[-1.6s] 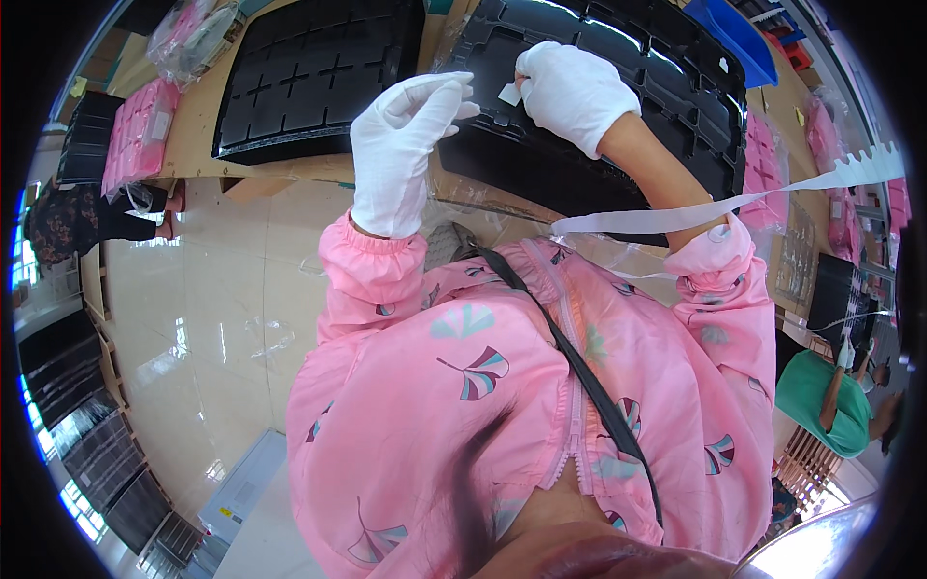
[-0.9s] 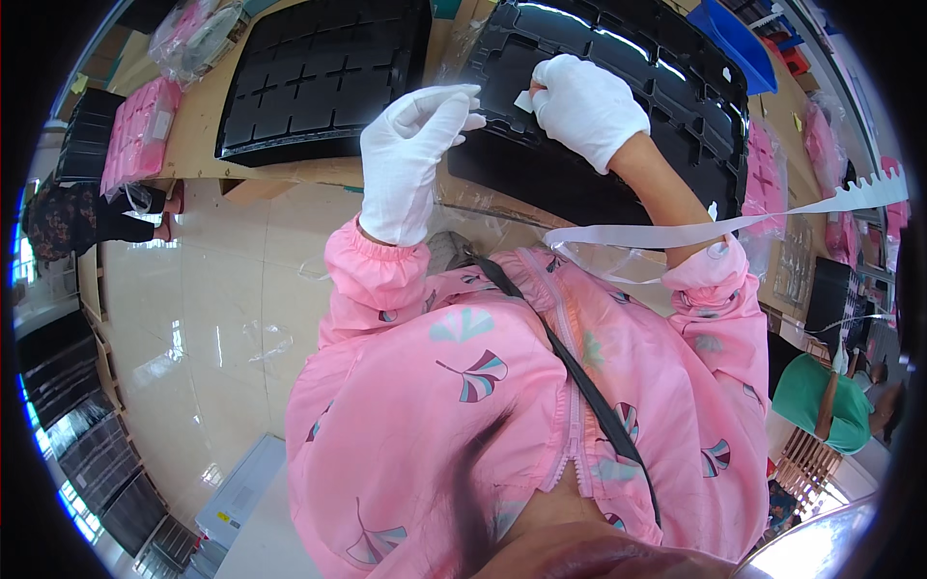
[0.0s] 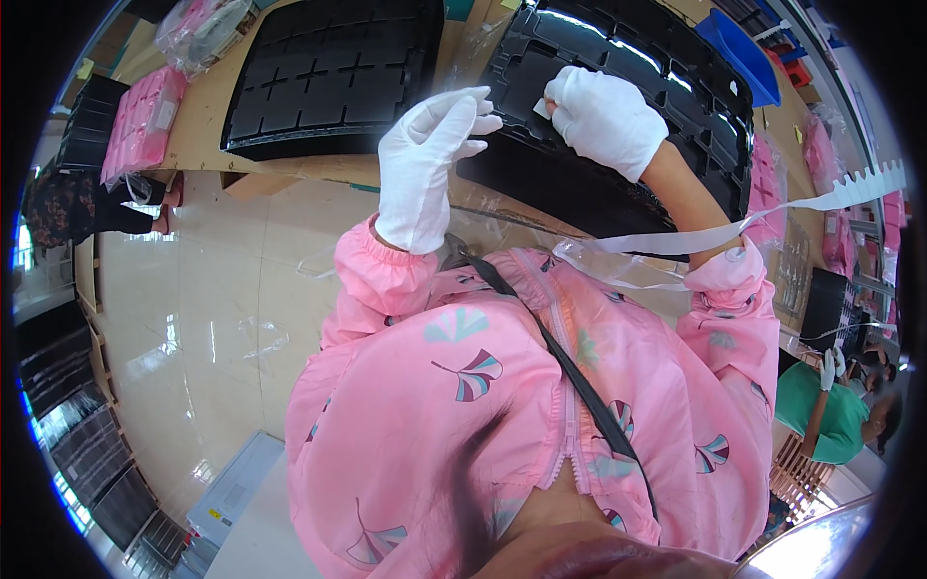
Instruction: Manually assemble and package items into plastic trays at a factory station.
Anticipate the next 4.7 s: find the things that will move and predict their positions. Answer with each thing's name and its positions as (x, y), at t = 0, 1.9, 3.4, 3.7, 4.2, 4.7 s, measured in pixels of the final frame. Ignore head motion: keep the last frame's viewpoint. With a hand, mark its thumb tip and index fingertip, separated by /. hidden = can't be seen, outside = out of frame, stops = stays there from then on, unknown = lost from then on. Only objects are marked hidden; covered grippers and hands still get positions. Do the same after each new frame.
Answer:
long white strip of adhesive tabs: (811, 203) (820, 256) (831, 208) (805, 147) (802, 176) (807, 187)
left hand: (466, 101)/(477, 90) (673, 129)/(679, 108) (710, 147)/(717, 140) (695, 139)/(698, 127) (687, 131)/(685, 113) (685, 131)/(685, 113)
right hand: (554, 107)/(562, 105) (706, 219)/(708, 217) (705, 169)/(696, 161) (734, 82)/(729, 76) (718, 82)/(721, 79) (728, 81)/(721, 75)

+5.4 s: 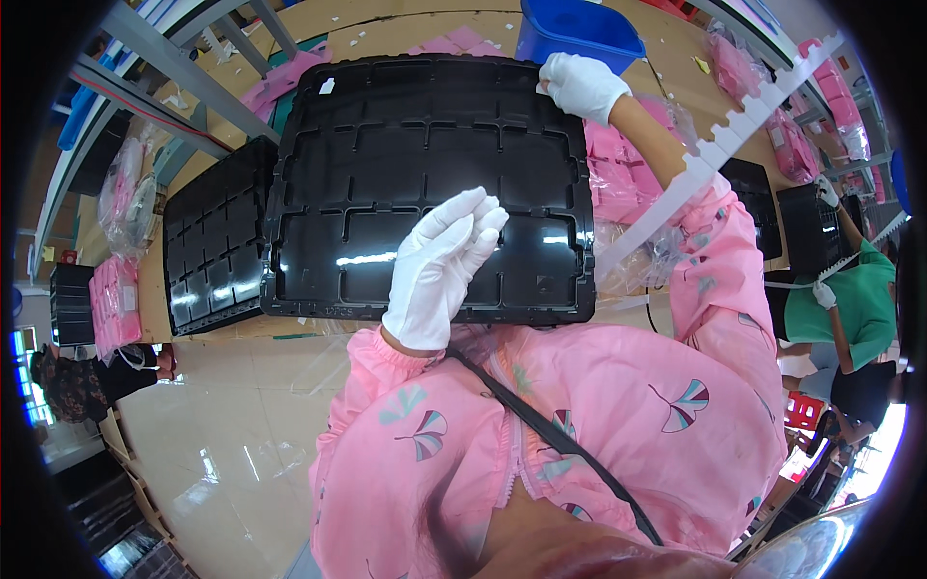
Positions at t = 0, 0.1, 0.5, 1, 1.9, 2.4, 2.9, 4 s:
long white strip of adhesive tabs: (717, 149) (709, 143) (705, 136) (717, 144) (648, 32) (678, 53) (691, 67) (828, 222)
small white backing paper tab: (542, 88) (541, 87) (543, 87) (515, 140) hidden hidden hidden hidden
small white backing paper tab: (327, 85) (327, 85) (327, 85) (327, 85) (337, 83) (340, 83) (335, 85) (599, 106)
left hand: (463, 218)/(473, 193) (464, 219)/(474, 193) (466, 221)/(476, 195) (462, 212)/(474, 188) (349, 231)/(367, 204) (352, 234)/(373, 207) (352, 233)/(376, 208) (546, 22)/(554, 27)
right hand: (547, 82)/(548, 81) (547, 85)/(549, 84) (547, 82)/(550, 82) (535, 141)/(532, 138) (337, 81)/(346, 73) (340, 82)/(354, 69) (341, 82)/(348, 77) (600, 110)/(594, 102)

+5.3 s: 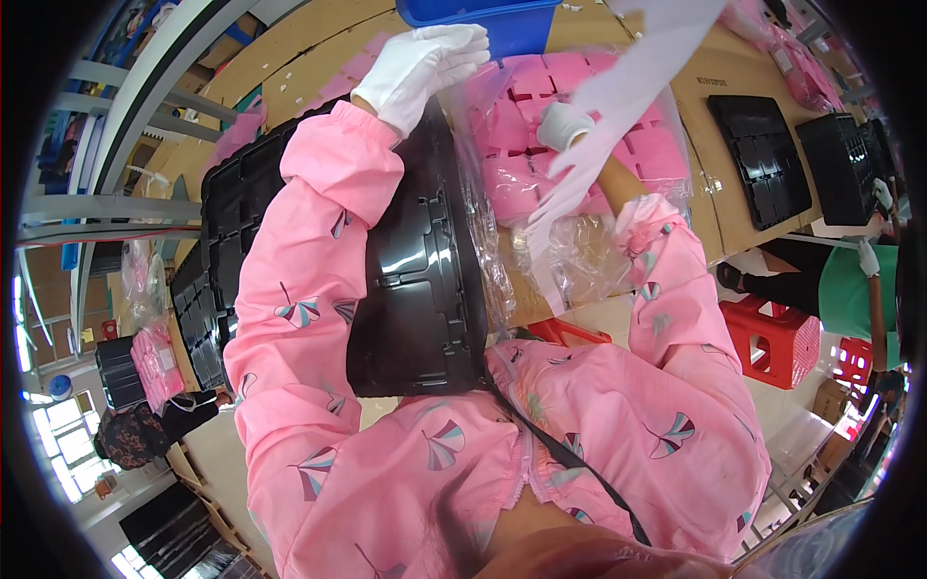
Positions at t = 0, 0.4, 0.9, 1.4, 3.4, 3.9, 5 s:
pink foam sheet with cross cutouts: (572, 123) (558, 100) (433, 80) (284, 195) (266, 312) (266, 310) (282, 277)
long white strip of adhesive tabs: (630, 87) (457, 93) (560, 138) (586, 35) (622, 228) (620, 232) (483, 132)
left hand: (463, 33)/(473, 31) (487, 41)/(493, 74) (306, 71)/(358, 44) (215, 216)/(257, 171) (233, 318)/(237, 290) (233, 318)/(235, 290) (227, 271)/(218, 236)
right hand: (544, 129)/(545, 125) (625, 69)/(615, 64) (513, 27)/(500, 20) (335, 109)/(344, 106) (442, 333)/(437, 330) (438, 334)/(433, 323) (367, 202)/(389, 158)

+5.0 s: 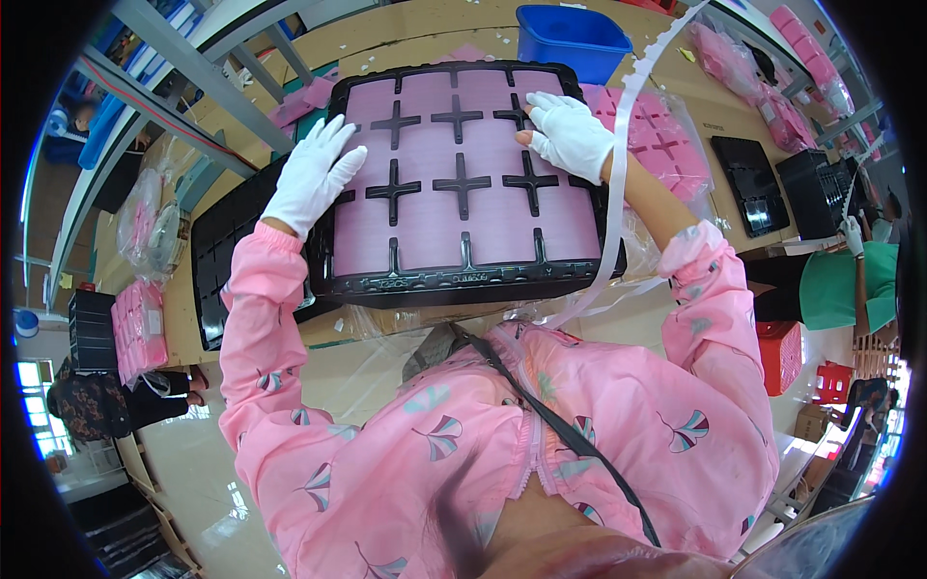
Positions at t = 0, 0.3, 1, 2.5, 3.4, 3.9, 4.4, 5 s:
long white strip of adhesive tabs: (626, 109) (729, 133) (702, 116) (707, 140) (736, 174) (744, 165) (748, 156) (743, 168)
left hand: (359, 157)/(348, 128) (380, 155)/(365, 123) (417, 115)/(391, 82) (411, 116)/(380, 87) (410, 308)/(385, 224) (401, 337)/(381, 249) (400, 337)/(380, 247) (383, 333)/(362, 252)
right hand: (527, 135)/(540, 114) (529, 125)/(547, 110) (511, 104)/(532, 85) (510, 107)/(539, 94) (572, 286)/(566, 232) (590, 293)/(575, 247) (590, 299)/(577, 258) (609, 290)/(587, 253)

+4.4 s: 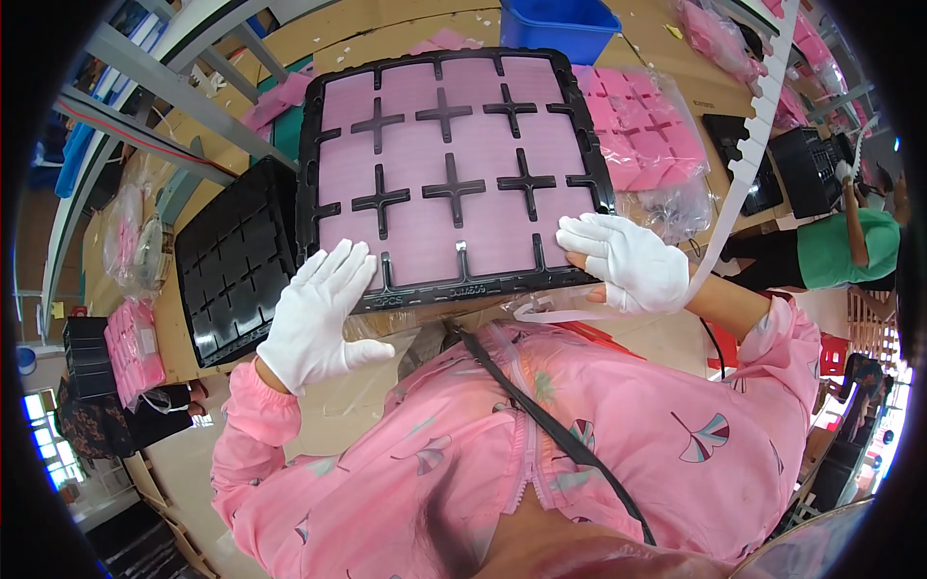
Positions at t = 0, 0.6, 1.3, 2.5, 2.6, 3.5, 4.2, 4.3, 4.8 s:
black plastic tray: (449, 156) (449, 156) (449, 156) (449, 156) (449, 156) (449, 156) (443, 152) (444, 150) (402, 137)
pink foam sheet with cross cutouts: (449, 156) (449, 156) (449, 156) (449, 156) (449, 156) (449, 156) (442, 150) (442, 148) (404, 131)
long white strip of adhesive tabs: (753, 145) (748, 158) (757, 181) (728, 117) (727, 118) (784, 166) (739, 125) (738, 125) (728, 103)
left hand: (395, 350)/(365, 255) (377, 345)/(347, 262) (386, 336)/(341, 250) (397, 113)/(357, 78) (397, 113)/(358, 77) (472, 261)/(455, 174) (494, 287)/(496, 252) (492, 285)/(497, 250) (407, 235)/(442, 191)
right hand: (590, 295)/(574, 252) (609, 284)/(584, 246) (612, 284)/(591, 246) (514, 93)/(531, 75) (513, 92)/(531, 74) (592, 129)/(591, 111) (600, 133)/(587, 128) (602, 130)/(591, 125) (642, 104)/(610, 90)

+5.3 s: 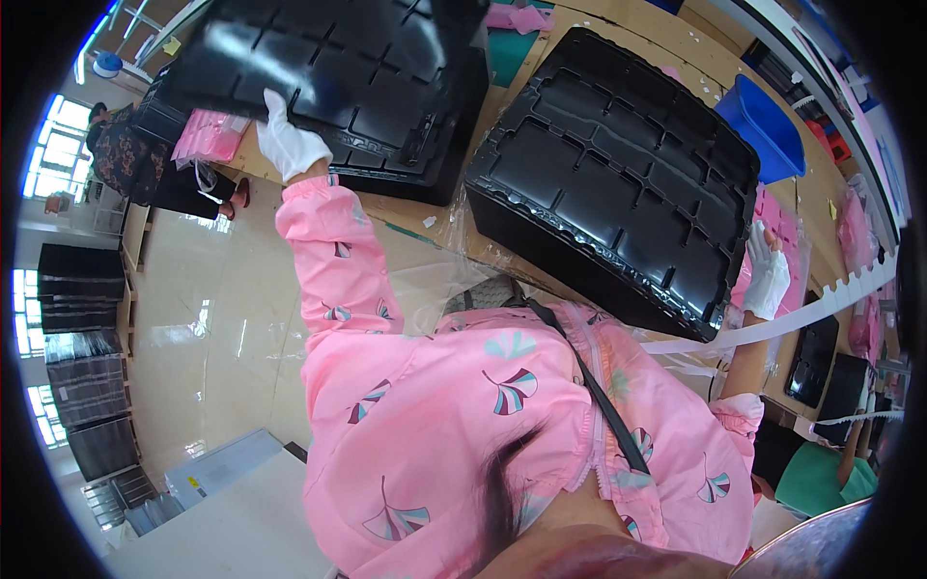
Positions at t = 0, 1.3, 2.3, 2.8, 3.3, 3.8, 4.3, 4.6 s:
black plastic tray: (340, 58) (389, 108) (455, 125) stops
long white strip of adhesive tabs: (826, 304) (832, 282) (764, 263) (758, 222) (740, 257) (739, 267) (715, 240) (707, 242)
small white adhesive tab: hidden hidden hidden hidden hidden hidden (754, 255) (699, 293)
left hand: (264, 94)/(277, 91) (446, 168)/(441, 144) (840, 279)/(846, 244) (813, 231)/(802, 218) (776, 254)/(762, 251) (782, 261)/(762, 262) (766, 218)/(751, 219) (767, 215)/(753, 214)
right hand: (779, 241)/(764, 228) (788, 280)/(770, 259) (703, 278)/(710, 263) (669, 278)/(674, 273) (738, 284)/(768, 274) (742, 263)/(757, 259) (766, 268)/(767, 260) (711, 289)/(702, 289)

